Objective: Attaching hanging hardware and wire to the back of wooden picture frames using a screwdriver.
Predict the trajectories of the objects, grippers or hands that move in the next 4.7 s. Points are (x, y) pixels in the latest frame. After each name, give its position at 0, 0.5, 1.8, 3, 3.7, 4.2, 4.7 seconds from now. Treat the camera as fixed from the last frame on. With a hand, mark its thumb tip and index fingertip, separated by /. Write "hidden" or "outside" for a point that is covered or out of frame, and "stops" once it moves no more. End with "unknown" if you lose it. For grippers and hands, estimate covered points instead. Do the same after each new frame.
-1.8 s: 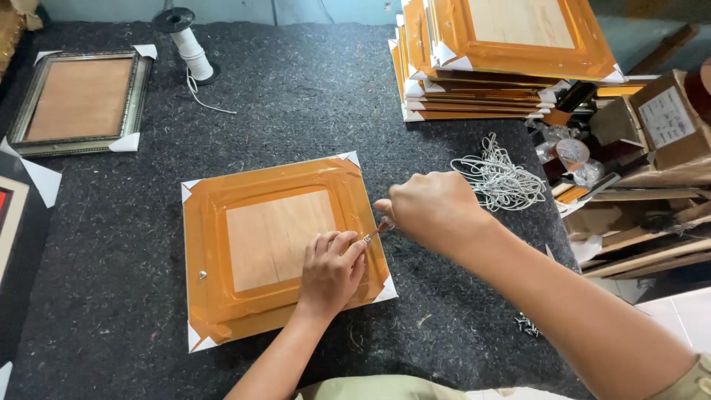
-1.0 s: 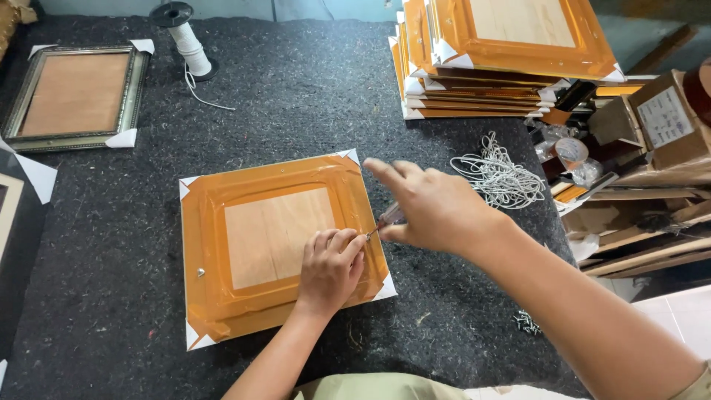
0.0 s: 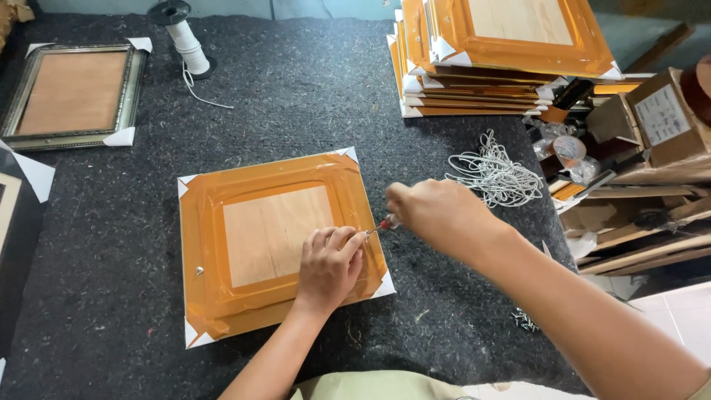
left hand: (356, 252)/(363, 237) (357, 252)/(364, 237) (357, 253)/(364, 239) (369, 264)/(371, 239) stops
right hand: (399, 211)/(395, 197) (401, 235)/(370, 177) (409, 216)/(396, 216) (382, 191)/(403, 192) (393, 219)/(379, 162) (411, 212)/(402, 217) (398, 201)/(403, 190)

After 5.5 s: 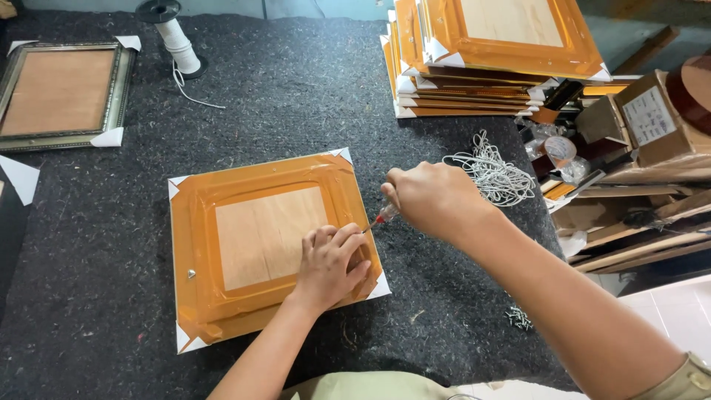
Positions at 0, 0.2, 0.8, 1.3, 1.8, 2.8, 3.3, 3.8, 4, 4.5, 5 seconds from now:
screwdriver with clear and red handle: (384, 214) (383, 216) (379, 219) (385, 212) (388, 214) (421, 245) (430, 248) (440, 251) stops
small metal hanger: hidden hidden hidden hidden hidden hidden hidden hidden hidden (565, 306) (522, 262)
left hand: (366, 268)/(363, 247) (362, 241)/(355, 235) (363, 240)/(359, 222) (360, 239)/(362, 219) (361, 265)/(364, 243) (360, 266)/(365, 244) (361, 265)/(366, 242) (364, 264)/(368, 242) (367, 266)/(369, 243) (372, 265)/(373, 242) (373, 256)/(361, 231)
right hand: (389, 190)/(399, 189) (388, 192)/(398, 195) (387, 199)/(390, 197) (395, 198)/(391, 192) (402, 237)/(373, 195) (422, 257)/(427, 236) (383, 239)/(385, 235) (493, 253)/(494, 254) (541, 286)/(537, 282) (573, 314)/(560, 307) (531, 268)/(520, 266)

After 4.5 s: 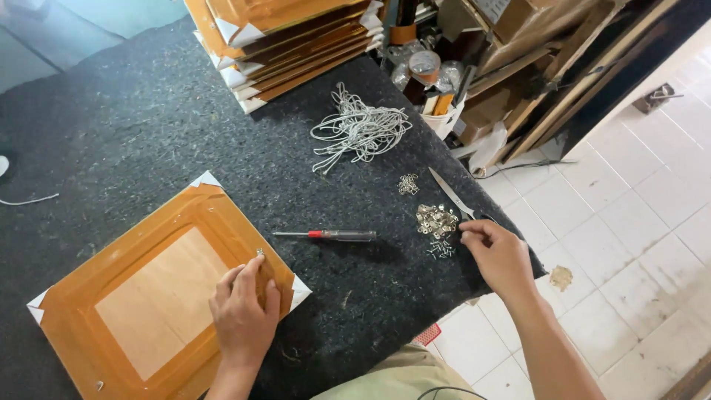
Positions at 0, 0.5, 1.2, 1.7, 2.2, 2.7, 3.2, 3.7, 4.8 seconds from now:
small metal hanger: (459, 228) (402, 208) (264, 288) (230, 310) (212, 323) (196, 341) (169, 318) (174, 301) (166, 302)
left hand: (271, 283)/(261, 260) (268, 273)/(241, 257) (262, 296)/(251, 292) (227, 313)/(212, 313) (203, 334)/(185, 333) (180, 348)/(152, 365) (163, 321)/(115, 321) (170, 297)/(132, 303) (151, 305)/(113, 306)
right hand: (467, 233)/(457, 229) (411, 211)/(403, 212) (272, 273)/(264, 277) (237, 296)/(224, 286) (232, 309)/(255, 301) (225, 321)/(259, 319) (196, 301)/(230, 301) (195, 289)/(224, 287) (198, 295)/(236, 282)

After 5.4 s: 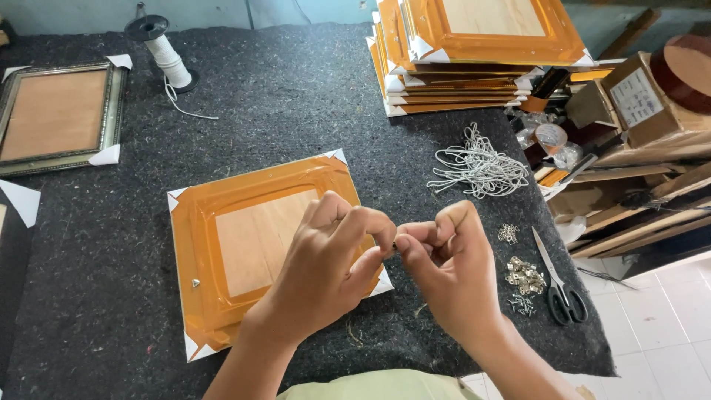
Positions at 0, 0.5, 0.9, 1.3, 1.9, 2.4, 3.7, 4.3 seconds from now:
small metal hanger: (394, 246) (392, 247) (394, 233) (402, 229) (398, 233) (390, 232) (386, 232) (396, 232)
left hand: (384, 247)/(383, 246) (383, 245)/(376, 246) (392, 233)/(369, 225) (407, 239)/(364, 214) (391, 236)/(357, 216) (377, 224)/(347, 206) (378, 234)/(352, 202) (392, 235)/(391, 227)
right hand: (404, 241)/(442, 242) (398, 230)/(426, 231) (405, 220)/(440, 222) (416, 226)/(451, 226) (413, 223)/(448, 227) (404, 232)/(431, 224) (394, 237)/(419, 212) (401, 231)/(430, 215)

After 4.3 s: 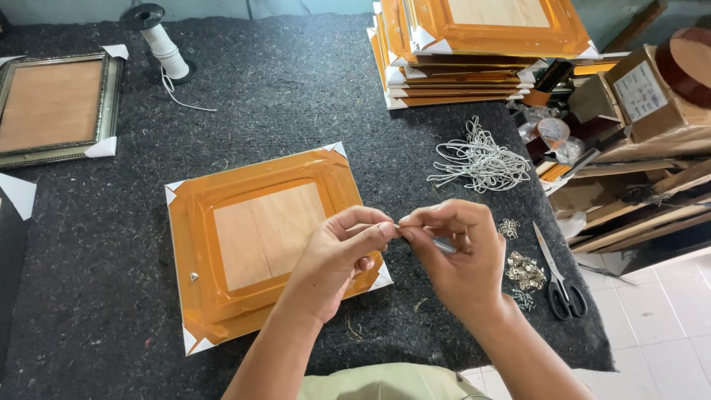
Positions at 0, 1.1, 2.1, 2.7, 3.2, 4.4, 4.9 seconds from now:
screwdriver with clear and red handle: (440, 243) (440, 243) (440, 243) (440, 243) (440, 243) (420, 235) (383, 233)
orange-taped wooden picture frame: (272, 242) (272, 242) (272, 242) (272, 242) (272, 242) (278, 241) (330, 223)
small metal hanger: (397, 227) (484, 231) (628, 312) (593, 275) (577, 267) hidden hidden
left hand: (392, 230)/(392, 222) (453, 244)/(449, 243) (528, 237)/(535, 236) (522, 227)/(529, 222) (474, 263)/(476, 259) (207, 311)/(179, 294) (274, 283)/(239, 263)
right hand: (401, 226)/(431, 210) (499, 231)/(524, 221) (645, 316)/(651, 311) (607, 276)/(615, 271) (585, 264)/(584, 251) (426, 252)/(426, 239) (390, 254)/(385, 245)

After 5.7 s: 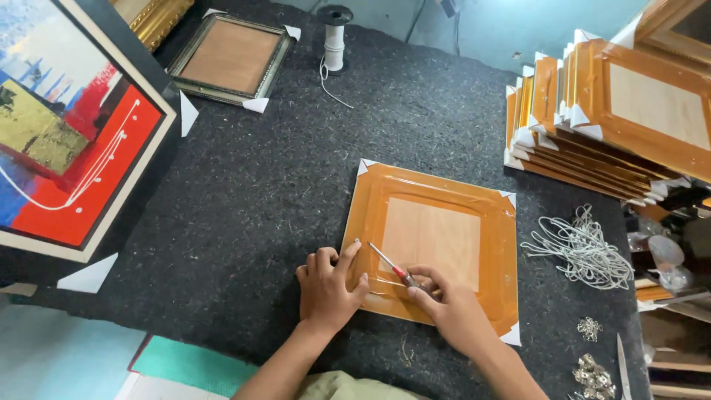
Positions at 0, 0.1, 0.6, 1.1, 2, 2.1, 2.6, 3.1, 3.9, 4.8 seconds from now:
screwdriver with clear and red handle: (402, 274) (399, 268) (390, 260) (384, 239) (367, 228) (366, 229) (366, 219) (368, 225) (369, 224) (373, 222)
right hand: (409, 290)/(403, 275) (407, 280)/(398, 269) (399, 272)/(395, 257) (404, 251)/(393, 225) (364, 215)/(388, 221) (364, 220)/(389, 221) (352, 195)/(389, 202) (365, 217)/(395, 217) (368, 210)/(388, 212) (373, 203)/(395, 204)

